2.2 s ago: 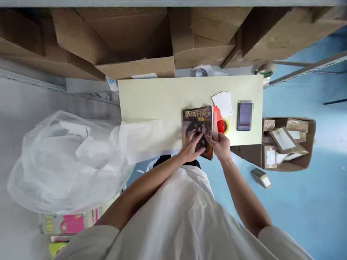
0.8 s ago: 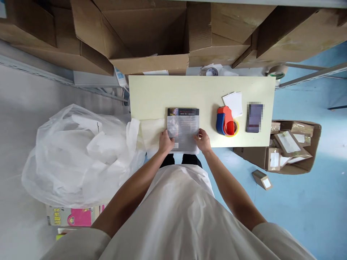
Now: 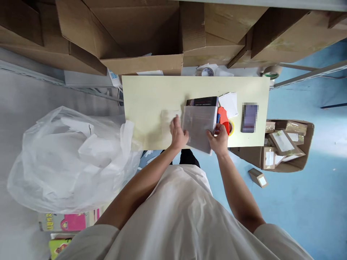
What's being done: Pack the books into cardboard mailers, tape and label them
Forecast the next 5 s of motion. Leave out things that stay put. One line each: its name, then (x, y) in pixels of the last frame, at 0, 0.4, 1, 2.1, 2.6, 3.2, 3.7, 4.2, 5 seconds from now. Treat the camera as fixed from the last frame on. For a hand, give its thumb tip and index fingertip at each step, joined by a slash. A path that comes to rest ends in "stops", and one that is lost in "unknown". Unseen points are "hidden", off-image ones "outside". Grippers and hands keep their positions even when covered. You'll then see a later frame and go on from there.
dark-covered books with yellow title: (200, 124) (189, 122) (175, 121) (154, 103) (149, 98) (149, 99) (155, 97) stops
white foam wrapping sheet: (190, 129) (186, 127) (175, 126) (155, 109) (149, 103) (149, 103) (154, 101) stops
left hand: (187, 131)/(182, 115) (181, 122)/(187, 119) (158, 118)/(160, 123) (141, 114)/(140, 108) (133, 109)/(132, 101) (137, 111)/(131, 102) (143, 157)/(139, 147) (140, 250)/(131, 242) outside
right hand: (208, 131)/(213, 126) (183, 130)/(190, 122) (187, 129)/(191, 124) (170, 118)/(169, 107) (162, 111)/(162, 99) (170, 117)/(174, 105) (178, 141)/(177, 132) (140, 212)/(140, 204) outside

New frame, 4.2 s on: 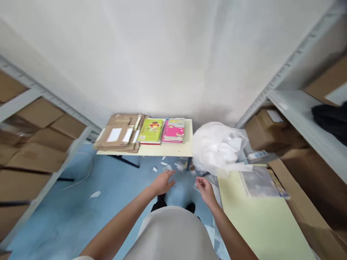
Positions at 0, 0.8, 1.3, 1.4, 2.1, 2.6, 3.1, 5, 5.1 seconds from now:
left hand: (177, 184)/(177, 175) (104, 157)/(107, 160) (111, 143)/(115, 146) (110, 143)/(114, 146) (107, 144)/(108, 149) (107, 145)/(108, 148) (108, 142)/(111, 146) unknown
right hand: (197, 182)/(196, 180) (129, 158)/(130, 153) (128, 146)/(133, 142) (129, 145)/(134, 143) (128, 143)/(131, 142) (127, 146)/(134, 144) unknown

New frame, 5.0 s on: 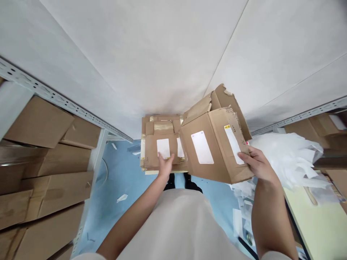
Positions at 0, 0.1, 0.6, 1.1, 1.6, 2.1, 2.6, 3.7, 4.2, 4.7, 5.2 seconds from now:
cardboard mailer box with white labels: (216, 141) (213, 144) (233, 169) outside outside outside outside outside outside outside outside
right hand: (238, 154)/(235, 153) (243, 160)/(239, 158) (272, 186)/(271, 178) outside outside outside outside outside outside outside outside

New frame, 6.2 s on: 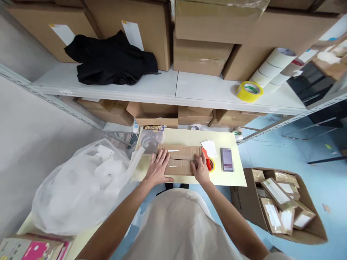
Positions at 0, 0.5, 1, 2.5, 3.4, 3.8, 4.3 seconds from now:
red and blue tape dispenser: (208, 160) (208, 162) hidden (191, 156) (198, 157) stops
left hand: (174, 178)/(170, 154) (174, 177)/(171, 155) (173, 178)/(170, 156) (163, 150)/(169, 156) (148, 154)/(148, 158) (156, 157)/(159, 159) (162, 175)/(162, 149)
right hand: (193, 162)/(195, 155) (202, 170)/(202, 166) unknown

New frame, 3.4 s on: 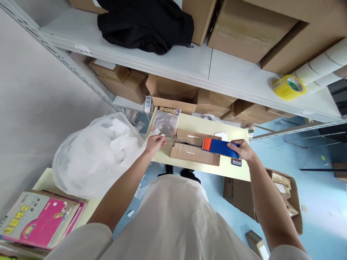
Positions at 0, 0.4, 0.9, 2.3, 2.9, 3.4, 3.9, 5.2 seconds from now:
cardboard mailer box with white labels: (196, 148) (195, 148) (197, 146) (205, 146) (207, 146) (206, 146) (202, 146) (200, 149)
red and blue tape dispenser: (220, 147) (217, 147) (219, 147) (237, 152) (249, 157) (239, 152) (243, 150) (231, 160)
left hand: (167, 136)/(165, 139) (172, 140)/(173, 142) (180, 158)/(181, 133) (209, 169)/(215, 143) (206, 167)/(215, 143) (211, 167)/(222, 154) (221, 172)/(223, 154) (182, 166)/(180, 145)
right hand: (226, 145)/(235, 152) (223, 146)/(232, 152) (225, 146)/(232, 152) (239, 153)/(244, 158) (249, 156)/(253, 162) (231, 149)/(234, 152) (239, 152)/(241, 158) (217, 161)/(217, 148)

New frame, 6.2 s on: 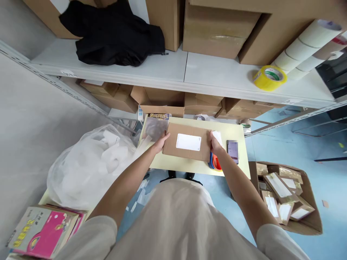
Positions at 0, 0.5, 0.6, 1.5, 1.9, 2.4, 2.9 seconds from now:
left hand: (170, 133)/(172, 130) (162, 153)/(165, 145) (165, 155)/(167, 145) (173, 151)/(173, 143) (174, 153)/(162, 137) (175, 134)/(176, 120) (174, 144)/(168, 128)
right hand: (211, 132)/(202, 133) (211, 158)/(209, 151) (205, 164)/(206, 152) (205, 148)/(209, 135) (208, 135)/(206, 131) (201, 143)/(199, 137) (204, 163)/(200, 159)

